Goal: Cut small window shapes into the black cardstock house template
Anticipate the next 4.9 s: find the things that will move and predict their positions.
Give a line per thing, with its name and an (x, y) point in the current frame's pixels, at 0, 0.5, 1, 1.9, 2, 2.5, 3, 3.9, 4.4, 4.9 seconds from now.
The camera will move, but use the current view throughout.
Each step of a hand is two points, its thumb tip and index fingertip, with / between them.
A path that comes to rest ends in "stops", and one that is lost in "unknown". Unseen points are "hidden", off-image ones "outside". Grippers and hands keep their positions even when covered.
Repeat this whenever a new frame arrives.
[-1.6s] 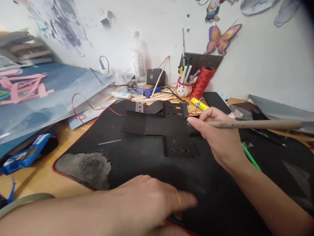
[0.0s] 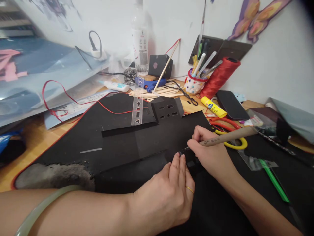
black cardstock house template: (171, 136) (171, 136) (171, 135) (172, 137) (173, 137) (175, 138) (183, 143) (177, 140) stops
craft knife with beige handle: (224, 138) (228, 144) (227, 142) (226, 139) (227, 139) (238, 131) (235, 149) (224, 150) (229, 154) (230, 155)
left hand: (186, 189)/(190, 167) (185, 189)/(191, 167) (184, 189)/(190, 168) (184, 188)/(189, 167) (184, 188)/(189, 167) (183, 186)/(189, 168) (180, 203)/(179, 176) (188, 210)/(191, 181) (186, 209)/(190, 182) (184, 208)/(190, 180)
right hand: (192, 142)/(200, 145) (194, 143)/(203, 147) (192, 143)/(203, 146) (192, 149)/(202, 146) (191, 149)/(201, 146) (196, 135)/(209, 139) (191, 151)/(202, 156) (188, 152)/(197, 157) (191, 153)/(202, 157) (191, 154)/(203, 158)

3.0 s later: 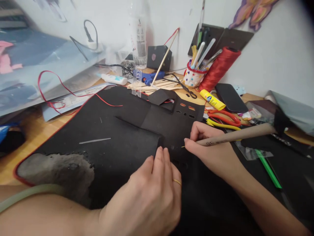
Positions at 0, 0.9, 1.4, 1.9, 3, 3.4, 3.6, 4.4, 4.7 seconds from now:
black cardstock house template: (179, 130) (176, 129) (177, 128) (177, 129) (178, 133) (174, 153) (179, 172) (172, 142) (170, 142)
craft knife with beige handle: (231, 137) (221, 139) (225, 142) (226, 143) (274, 134) (310, 130) (270, 132) (219, 127) (217, 126)
left hand: (176, 187)/(176, 164) (184, 194)/(187, 169) (181, 193)/(186, 169) (180, 193)/(186, 168) (149, 114)/(147, 113) (146, 214)/(148, 219) outside (185, 171)/(187, 160) (185, 171)/(187, 160)
right hand: (188, 141)/(199, 144) (185, 142)/(194, 146) (188, 143)/(198, 146) (189, 144)/(199, 147) (212, 126)/(227, 137) (233, 111)/(241, 125) (212, 123)/(220, 133) (183, 131)/(195, 135) (182, 131)/(193, 134)

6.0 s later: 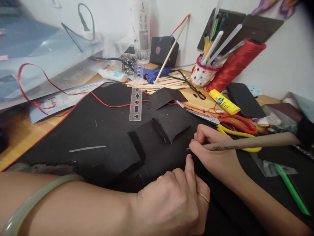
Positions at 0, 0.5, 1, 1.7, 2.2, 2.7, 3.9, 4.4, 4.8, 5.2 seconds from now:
black cardstock house template: (175, 153) (175, 153) (175, 152) (175, 152) (175, 152) (175, 151) (176, 165) (171, 141) (169, 133) (169, 133)
craft knife with beige handle: (241, 143) (243, 142) (243, 140) (242, 139) (242, 142) (247, 132) outside (266, 153) (240, 148) (237, 150)
left hand: (193, 193)/(193, 177) (193, 191)/(192, 177) (194, 193)/(193, 174) (194, 192)/(193, 173) (191, 192)/(192, 177) (195, 194)/(193, 175) outside (177, 169)/(189, 172) (175, 166)/(190, 167) (179, 168)/(188, 166)
right hand: (194, 143)/(208, 147) (196, 143)/(209, 147) (193, 142)/(207, 148) (192, 140)/(205, 147) (195, 143)/(209, 147) (196, 133)/(213, 141) (261, 154)/(270, 168) (202, 148)/(217, 156) (196, 147)/(211, 153) (194, 145)/(209, 154)

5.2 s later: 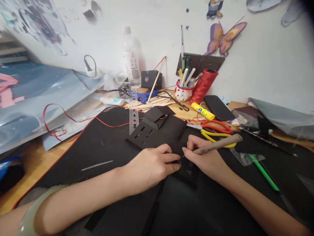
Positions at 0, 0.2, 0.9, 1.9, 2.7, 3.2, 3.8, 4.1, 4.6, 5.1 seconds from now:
black cardstock house template: (163, 142) (163, 141) (163, 142) (163, 142) (169, 153) (168, 153) stops
craft knife with beige handle: (212, 146) (212, 146) (213, 145) (212, 146) (237, 152) (217, 163) (212, 160) (210, 158) stops
left hand: (174, 168)/(181, 166) (174, 168)/(181, 165) (173, 170)/(181, 165) (172, 169)/(181, 165) (174, 195)/(174, 187) (170, 193)/(175, 184) (166, 189)/(175, 186) (165, 189)/(175, 186) (165, 186)/(176, 186) (166, 186)/(179, 178)
right hand: (184, 149)/(195, 153) (183, 148)/(194, 153) (187, 152)/(196, 153) (187, 152)/(196, 153) (191, 152)/(204, 157) (184, 163)/(197, 168) (181, 165)/(193, 168) stops

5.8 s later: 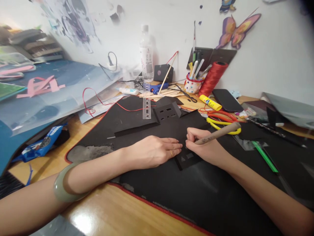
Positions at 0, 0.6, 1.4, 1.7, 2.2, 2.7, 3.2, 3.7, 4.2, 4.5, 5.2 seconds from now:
black cardstock house template: (174, 129) (174, 130) (200, 120) (202, 120) (200, 118) (201, 118) (203, 119) (206, 114) (200, 112) (197, 113) (190, 117)
craft knife with beige handle: (214, 136) (223, 130) (282, 148) (272, 151) (266, 150) (265, 147) (267, 148) (267, 150) (258, 153) (264, 161) (255, 160)
right hand: (190, 143)/(197, 142) (191, 135)/(203, 138) (230, 141)/(220, 129) (221, 141)/(217, 128) (216, 144)/(219, 139) (215, 146)/(223, 144) (213, 141)/(209, 135) (218, 138)/(207, 131) (217, 136)/(207, 125) (217, 139)/(209, 129) (212, 137)/(205, 133)

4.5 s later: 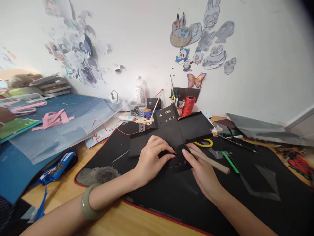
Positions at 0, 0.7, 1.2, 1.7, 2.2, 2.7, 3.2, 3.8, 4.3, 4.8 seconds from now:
black cardstock house template: (173, 135) (169, 138) (170, 139) (170, 141) (171, 143) (189, 132) (171, 144) (167, 143) stops
craft knife with beige handle: (210, 161) (206, 162) (204, 161) (204, 167) (201, 170) (214, 171) (205, 167) (179, 143) (182, 146) (185, 149)
left hand: (175, 155)/(174, 153) (174, 156)/(174, 157) (173, 157)/(172, 158) (171, 158)/(172, 161) (155, 137)/(157, 137) (150, 135)/(153, 136) (159, 158)/(160, 146) (164, 187)/(170, 176) (166, 184)/(170, 174) (163, 181)/(168, 173)
right hand: (185, 150)/(182, 144) (183, 150)/(180, 147) (181, 152)/(180, 149) (180, 154)/(181, 153) (180, 157)/(180, 156) (191, 153)/(192, 142) (187, 168)/(188, 182) (164, 149)/(169, 150) (164, 150)/(171, 155) (167, 154)/(173, 156)

